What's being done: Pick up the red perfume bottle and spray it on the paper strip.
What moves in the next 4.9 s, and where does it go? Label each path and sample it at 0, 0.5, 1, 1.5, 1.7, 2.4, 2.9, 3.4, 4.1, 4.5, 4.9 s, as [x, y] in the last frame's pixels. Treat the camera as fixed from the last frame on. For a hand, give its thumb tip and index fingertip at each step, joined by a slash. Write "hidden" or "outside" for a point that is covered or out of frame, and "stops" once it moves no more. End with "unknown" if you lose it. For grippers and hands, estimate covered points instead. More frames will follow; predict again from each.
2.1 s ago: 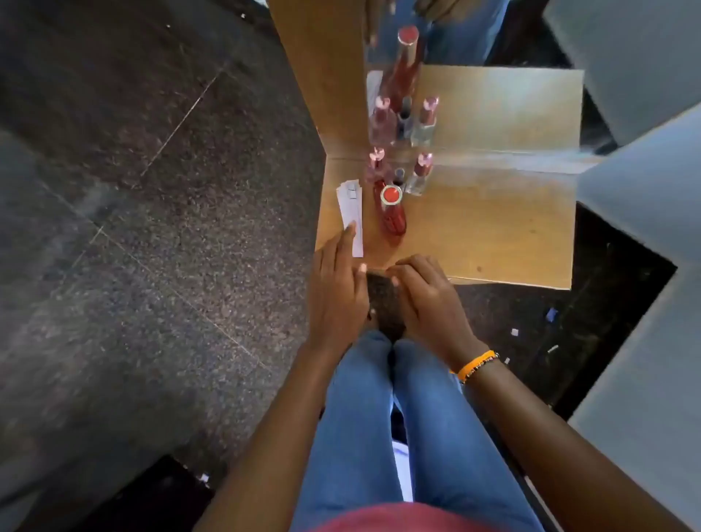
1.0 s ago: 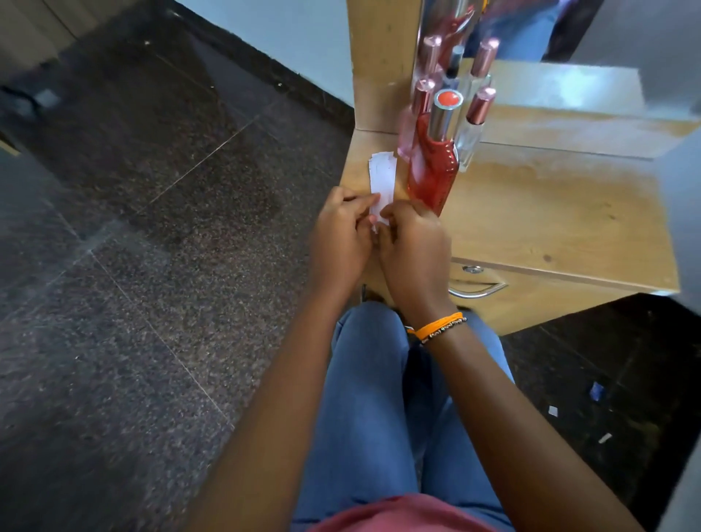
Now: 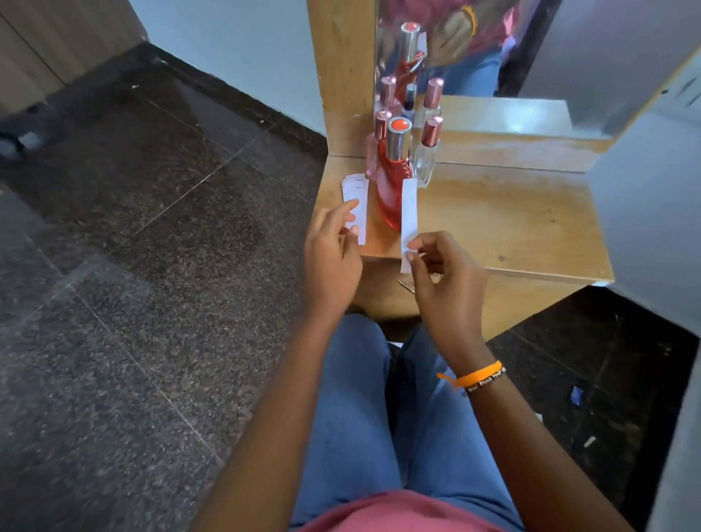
red perfume bottle: [391, 186] [391, 186] [395, 181] [430, 223] [440, 241] [460, 283] [467, 275] [469, 278] [476, 260] [498, 271] [505, 270]
silver cap with red top: [398, 138] [398, 138] [398, 138] [435, 157] [462, 186] [501, 232] [508, 226] [550, 211] [545, 221] stops
white paper strip: [409, 224] [465, 224] [478, 220] [478, 220] [478, 220] [478, 220] [478, 220] [478, 220] [478, 220] [478, 220] [480, 212]
left hand: [351, 228]/[358, 198] [418, 254]/[431, 221] [368, 227]/[386, 214] [438, 205]/[429, 184] [456, 228]/[443, 209] [473, 264]/[479, 249] [484, 261]/[472, 239] [479, 269]/[473, 242] [477, 234]/[480, 222] [452, 210]/[454, 189] [456, 211]/[460, 194]
right hand: [413, 252]/[412, 250] [457, 239]/[455, 232] [386, 205]/[399, 173] [442, 228]/[436, 195] [482, 208]/[485, 164] [514, 140]/[517, 167] [517, 170]/[514, 175] [551, 200]/[570, 176] [474, 256]/[504, 187] [481, 268]/[515, 197] [491, 266]/[520, 196]

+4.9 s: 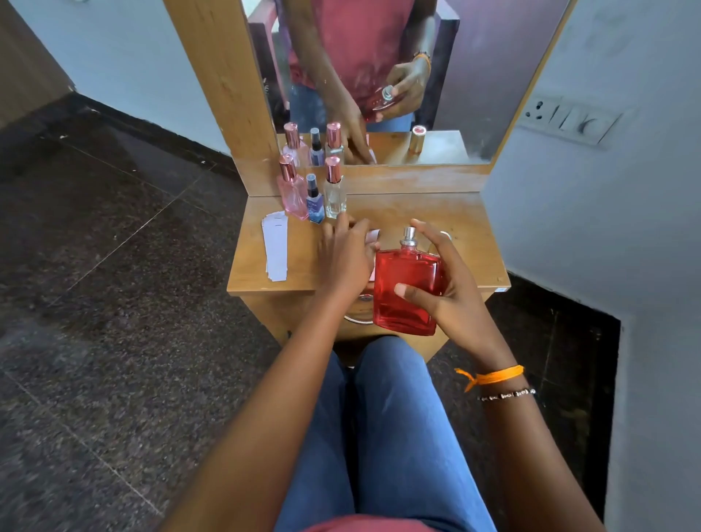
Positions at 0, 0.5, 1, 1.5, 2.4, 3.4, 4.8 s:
red perfume bottle: [407, 290] [405, 301] [401, 284] [393, 281] [418, 285] [405, 269] [385, 269]
silver cap with red top: [445, 237] [445, 237] [445, 237] [445, 237] hidden hidden [395, 209]
white paper strip: [372, 241] [342, 273] [338, 286] [341, 291] [368, 240] [358, 250] [358, 250]
left hand: [371, 238]/[373, 221] [354, 251]/[351, 248] [356, 250]/[358, 235] [359, 257]/[364, 236] [375, 233]/[362, 214] [398, 266]/[407, 253] [379, 263]/[380, 246]
right hand: [397, 287]/[410, 222] [401, 293]/[412, 229] [379, 282]/[388, 216] [377, 292]/[374, 222] [395, 278]/[411, 220] [406, 237]/[412, 198] [395, 213]/[378, 183]

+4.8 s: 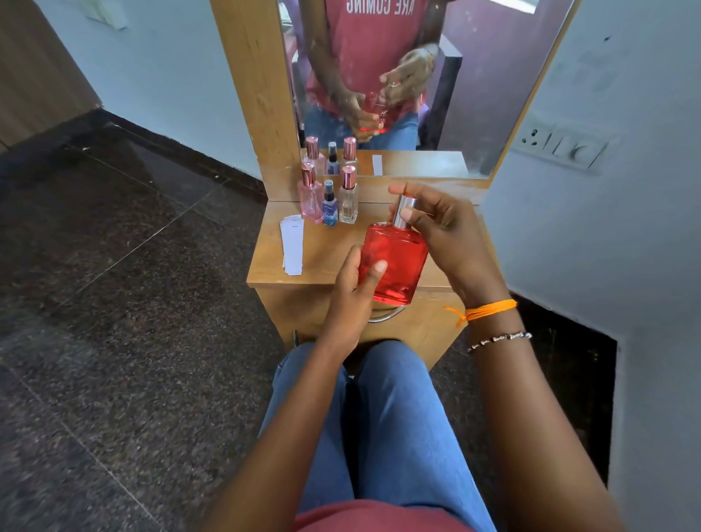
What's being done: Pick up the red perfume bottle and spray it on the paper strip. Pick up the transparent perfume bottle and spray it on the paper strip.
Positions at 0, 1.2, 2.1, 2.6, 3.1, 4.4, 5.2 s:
red perfume bottle: [393, 263] [395, 271] [384, 198] stops
silver cap with red top: [404, 211] [415, 218] [391, 165] stops
white paper strip: hidden hidden hidden hidden [272, 235] [279, 232] [298, 237]
left hand: [389, 256]/[389, 241] [387, 263]/[395, 250] [336, 256]/[351, 250] [285, 265]/[281, 242] [286, 266]/[283, 240] [281, 268]/[283, 244] [283, 268]/[283, 246]
right hand: [404, 212]/[390, 185] [405, 261]/[400, 240] [376, 193]/[394, 190] [311, 251]/[313, 243] [292, 243]/[301, 237] [305, 243]/[299, 237] [320, 244]/[322, 236]

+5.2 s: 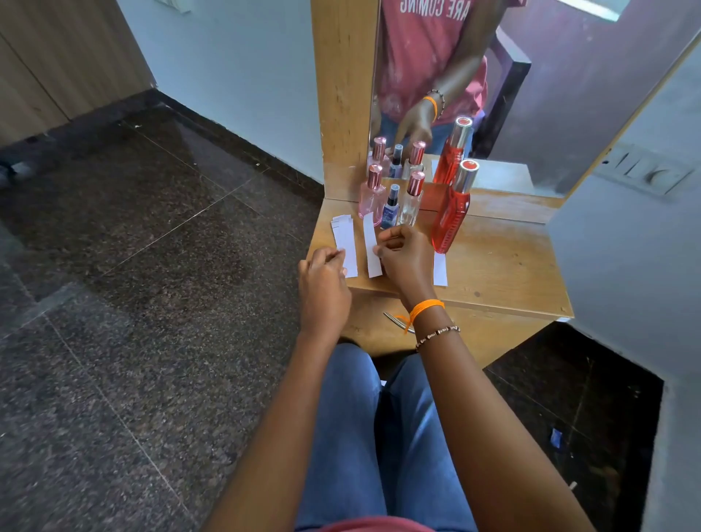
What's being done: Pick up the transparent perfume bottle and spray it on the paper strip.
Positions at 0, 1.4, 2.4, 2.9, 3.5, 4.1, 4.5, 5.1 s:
transparent perfume bottle: [409, 211] hidden [399, 267] [386, 251] [415, 253] [439, 261] [444, 272] [476, 274]
metallic pink cap: [415, 183] hidden [421, 237] [424, 264] stops
white paper strip: [371, 245] [399, 251] [399, 251] [399, 251] [399, 251] [399, 268] [402, 275] [414, 276]
left hand: [338, 269]/[339, 246] [385, 273]/[392, 252] [417, 268]/[415, 254] [393, 256]/[385, 238] [415, 250]/[416, 231] [391, 254]/[392, 235] [399, 263]/[392, 266] [410, 261]/[412, 246]
right hand: [377, 249]/[379, 241] [417, 208]/[408, 174] [416, 245]/[413, 226] [426, 272]/[422, 263] [407, 276]/[417, 234] [430, 278]/[432, 249] [444, 255]/[428, 232] [484, 253]/[461, 234]

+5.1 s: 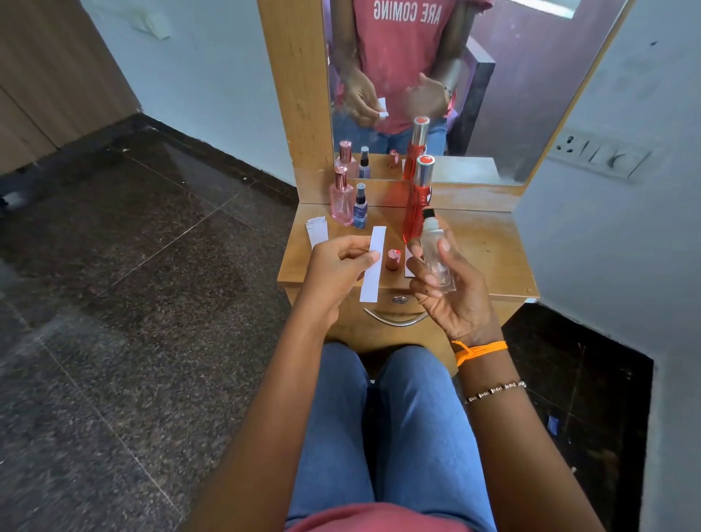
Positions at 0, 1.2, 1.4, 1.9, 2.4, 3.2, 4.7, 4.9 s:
transparent perfume bottle: [437, 260] [409, 259] [408, 259] [438, 265] [466, 238] [463, 231] [440, 268] [440, 269]
metallic pink cap: [393, 259] hidden hidden hidden [394, 257] [399, 249] [454, 234] [450, 234]
white paper strip: [372, 264] [384, 281] [382, 280] [398, 281] [441, 256] [440, 245] stops
left hand: [376, 253]/[377, 239] [390, 268]/[390, 243] [388, 267]/[388, 241] [404, 263]/[398, 239] [404, 258]/[401, 231] [405, 247]/[402, 243] [444, 283]/[450, 264] [446, 283]/[449, 262]
right hand: [435, 238]/[418, 224] [397, 260]/[393, 237] [397, 260]/[392, 238] [411, 252]/[430, 231] [445, 241]/[463, 224] [446, 235]/[462, 215] [437, 243]/[457, 212] [445, 274]/[447, 234]

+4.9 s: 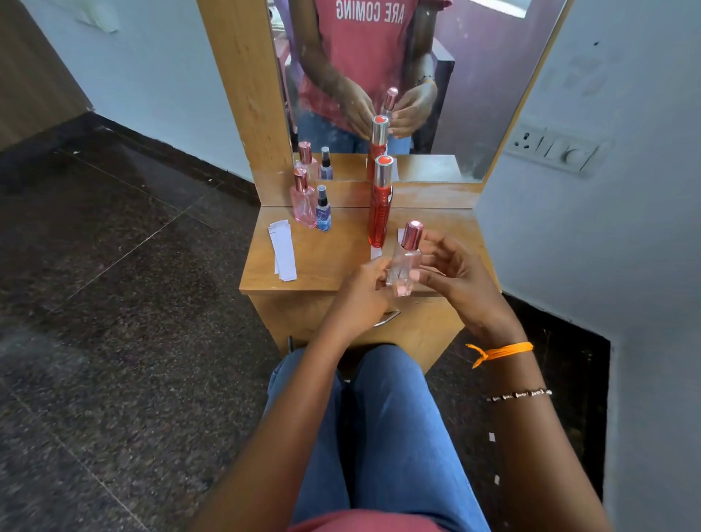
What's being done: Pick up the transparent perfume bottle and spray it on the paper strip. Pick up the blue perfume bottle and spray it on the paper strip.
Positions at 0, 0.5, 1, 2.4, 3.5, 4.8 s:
transparent perfume bottle: [403, 270] [414, 215] [405, 221] stops
metallic pink cap: [412, 235] [424, 185] [412, 194] stops
left hand: [410, 284]/[412, 262] [370, 267]/[373, 250] [360, 270]/[369, 254] [278, 272]/[276, 245] [283, 257]/[280, 239] [282, 236]/[272, 227]
right hand: [408, 275]/[409, 234] [417, 217]/[420, 194] [412, 225]/[425, 196] [287, 247]/[287, 241] [298, 240]/[304, 232] [303, 247]/[312, 236]

